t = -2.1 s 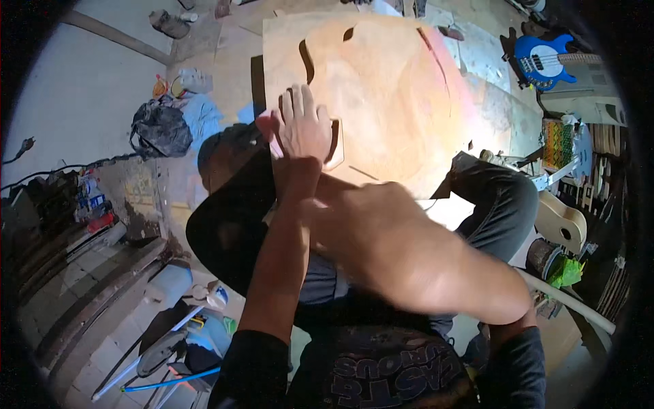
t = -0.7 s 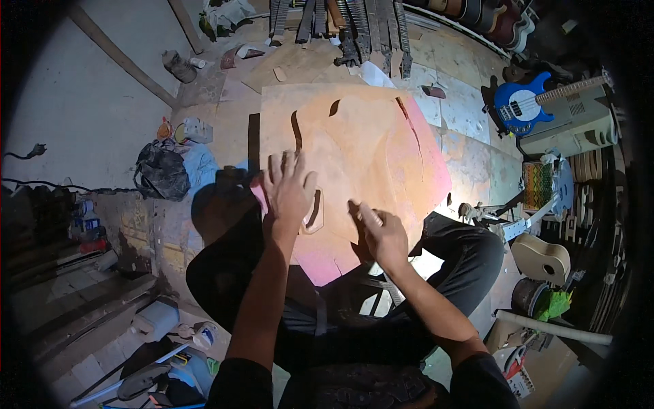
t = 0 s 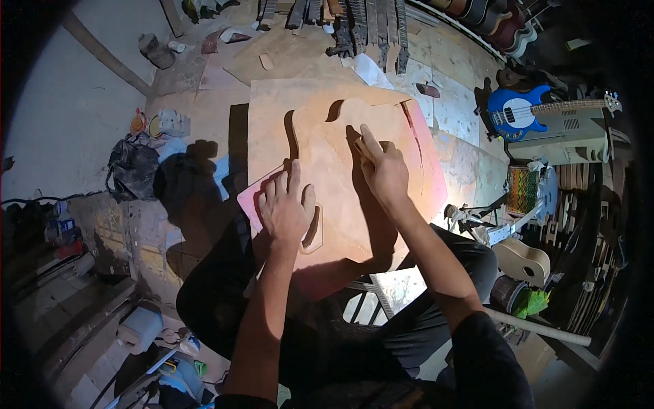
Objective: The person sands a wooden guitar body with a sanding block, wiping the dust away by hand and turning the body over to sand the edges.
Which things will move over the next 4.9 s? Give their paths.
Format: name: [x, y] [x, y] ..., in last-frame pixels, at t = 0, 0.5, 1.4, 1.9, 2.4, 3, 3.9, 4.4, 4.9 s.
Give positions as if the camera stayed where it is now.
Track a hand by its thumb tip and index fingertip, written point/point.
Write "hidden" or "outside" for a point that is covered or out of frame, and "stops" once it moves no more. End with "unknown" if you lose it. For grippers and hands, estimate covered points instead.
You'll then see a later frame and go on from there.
sanding block with sandpaper: [367, 151] [360, 199] [368, 229] [359, 170] [364, 182] [360, 210] [344, 124] [312, 111] [300, 148]
left hand: [309, 187]/[296, 162] [303, 190]/[289, 164] [304, 188]/[290, 162] [303, 187]/[289, 161] [302, 189]/[288, 164] [304, 185]/[292, 161] [295, 183]/[289, 167] [292, 182]/[288, 172] [289, 188]/[284, 178]
right hand: [367, 156]/[362, 129] [359, 207]/[351, 184] [359, 232]/[361, 207] [358, 183]/[360, 156] [362, 192]/[359, 166] [358, 217]/[353, 197] [344, 134]/[335, 110] [313, 123]/[301, 97] [302, 159]/[280, 132]

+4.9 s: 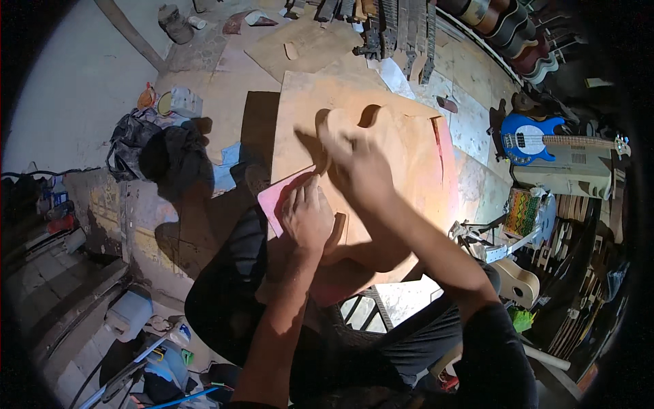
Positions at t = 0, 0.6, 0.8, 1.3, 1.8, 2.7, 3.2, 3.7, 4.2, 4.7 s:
sanding block with sandpaper: [339, 149] [344, 134] [348, 133] [370, 165] [361, 121] [400, 104] [393, 153] [361, 228] [404, 190] [405, 174]
left hand: [317, 188]/[313, 176] [321, 187]/[318, 172] [320, 188]/[316, 175] [317, 190]/[314, 175] [323, 187]/[322, 173] [324, 184]/[323, 172] [459, 309]/[459, 287] [520, 365]/[499, 375] [459, 334]/[461, 312] [333, 185]/[317, 172]
right hand: [338, 161]/[322, 129] [345, 145]/[332, 116] [347, 142]/[336, 113] [365, 166]/[353, 137] [361, 128]/[350, 99] [394, 120]/[392, 94] [393, 160]/[388, 134] [362, 234]/[346, 221] [400, 198]/[400, 173] [398, 181]/[396, 157]

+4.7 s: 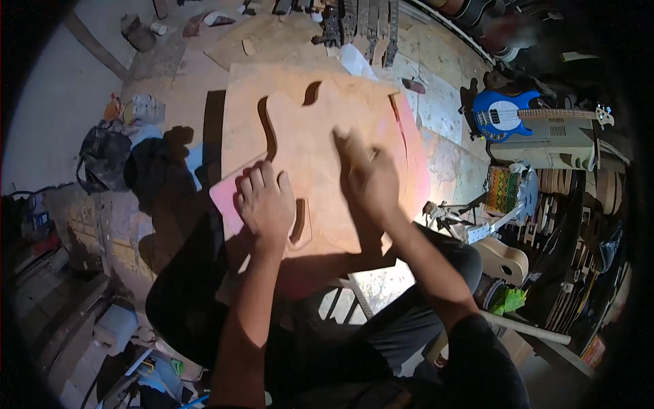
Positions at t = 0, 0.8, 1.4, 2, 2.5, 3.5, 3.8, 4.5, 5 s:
unfinished wooden guitar body: [321, 169] [321, 169] [321, 169] [321, 169] [321, 169] [321, 169] [320, 178] [351, 162] [361, 156]
sanding block with sandpaper: [356, 153] [312, 143] [356, 70] [321, 135] [323, 155] [446, 214] [399, 226] [464, 233] [458, 225]
left hand: [283, 174]/[265, 164] [276, 180]/[259, 168] [283, 181]/[266, 169] [278, 180]/[261, 169] [275, 181]/[258, 170] [236, 231]/[227, 219] [284, 237]/[267, 233] [289, 220]/[279, 202] [279, 206]/[285, 197]
right hand: [350, 162]/[343, 136] [331, 127]/[316, 99] [344, 84]/[343, 60] [328, 142]/[315, 115] [333, 152]/[319, 125] [443, 215]/[457, 182] [401, 218]/[399, 208] [479, 231]/[458, 207] [469, 222]/[449, 201]

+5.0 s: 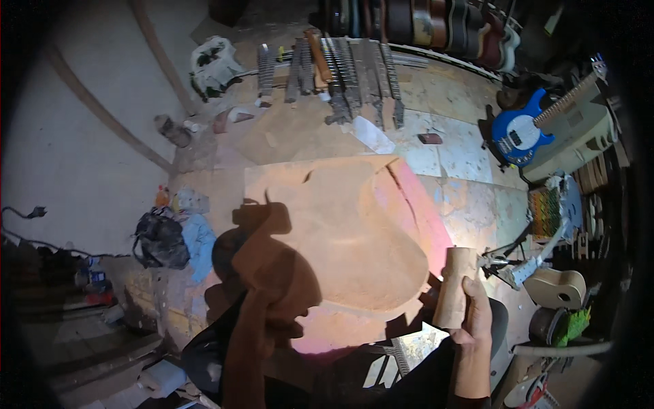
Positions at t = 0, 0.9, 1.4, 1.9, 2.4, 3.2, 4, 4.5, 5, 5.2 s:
unfinished wooden guitar body: [335, 243] [320, 255] [327, 258] stops
sanding block with sandpaper: [457, 285] [407, 277] [399, 281] [413, 277] [418, 271] [418, 269] stops
left hand: [271, 291]/[285, 283] [294, 302]/[297, 308] [316, 305]/[308, 304] [369, 253]/[377, 223] [367, 275]/[369, 254] [321, 258]/[325, 224] [281, 198]/[261, 177] [363, 311]/[355, 274] [347, 303]/[323, 267] [342, 292]/[317, 258]
right hand: [464, 280]/[448, 261] [401, 278]/[405, 261] [395, 284]/[403, 265] [408, 280]/[417, 260] [412, 274]/[423, 253] [408, 273]/[420, 250] stops

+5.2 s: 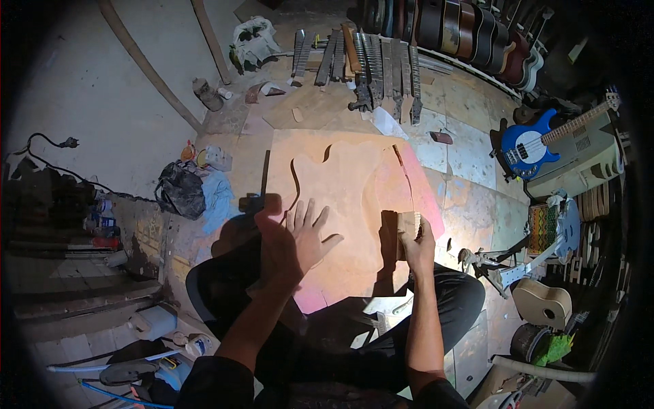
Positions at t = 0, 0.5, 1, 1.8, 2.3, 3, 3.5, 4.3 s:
sanding block with sandpaper: [408, 231] [408, 231] [409, 230] [410, 229] [398, 237] [378, 238] [406, 203] [391, 223]
left hand: [342, 242]/[326, 209] [356, 252]/[338, 219] [346, 210]/[334, 180] [377, 210]/[371, 180] [349, 168]/[332, 147] [329, 212]/[311, 188] stops
right hand: [402, 233]/[414, 215] [400, 232]/[414, 215] [402, 231]/[415, 214] [403, 232]/[418, 215] [395, 241]/[407, 224] [375, 244]/[392, 223] [398, 218]/[404, 192] [391, 227]/[398, 199]

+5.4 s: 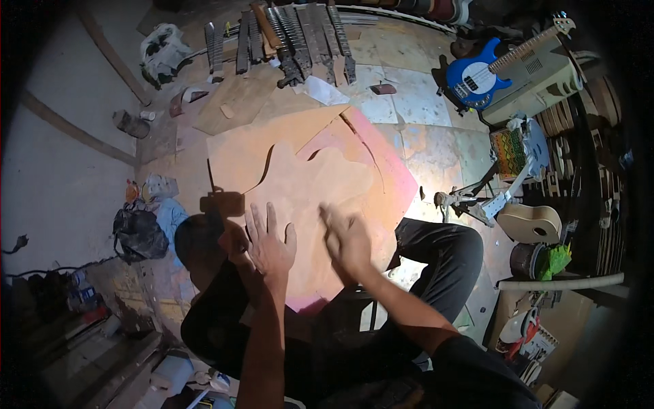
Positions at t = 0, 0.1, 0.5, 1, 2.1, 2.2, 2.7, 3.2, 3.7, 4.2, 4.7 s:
sanding block with sandpaper: [336, 225] [321, 268] [319, 273] [341, 204] [338, 215] [320, 251] [345, 205] [329, 243] [348, 211] [357, 198] [330, 221]
right hand: [331, 238]/[325, 213] [320, 268]/[308, 247] [318, 265]/[314, 242] [323, 224]/[327, 208] [332, 230]/[325, 213] [327, 246]/[311, 234] [332, 220]/[328, 206] [333, 241]/[326, 230] [337, 229]/[330, 208] [348, 206]/[344, 190] [337, 223]/[328, 199]

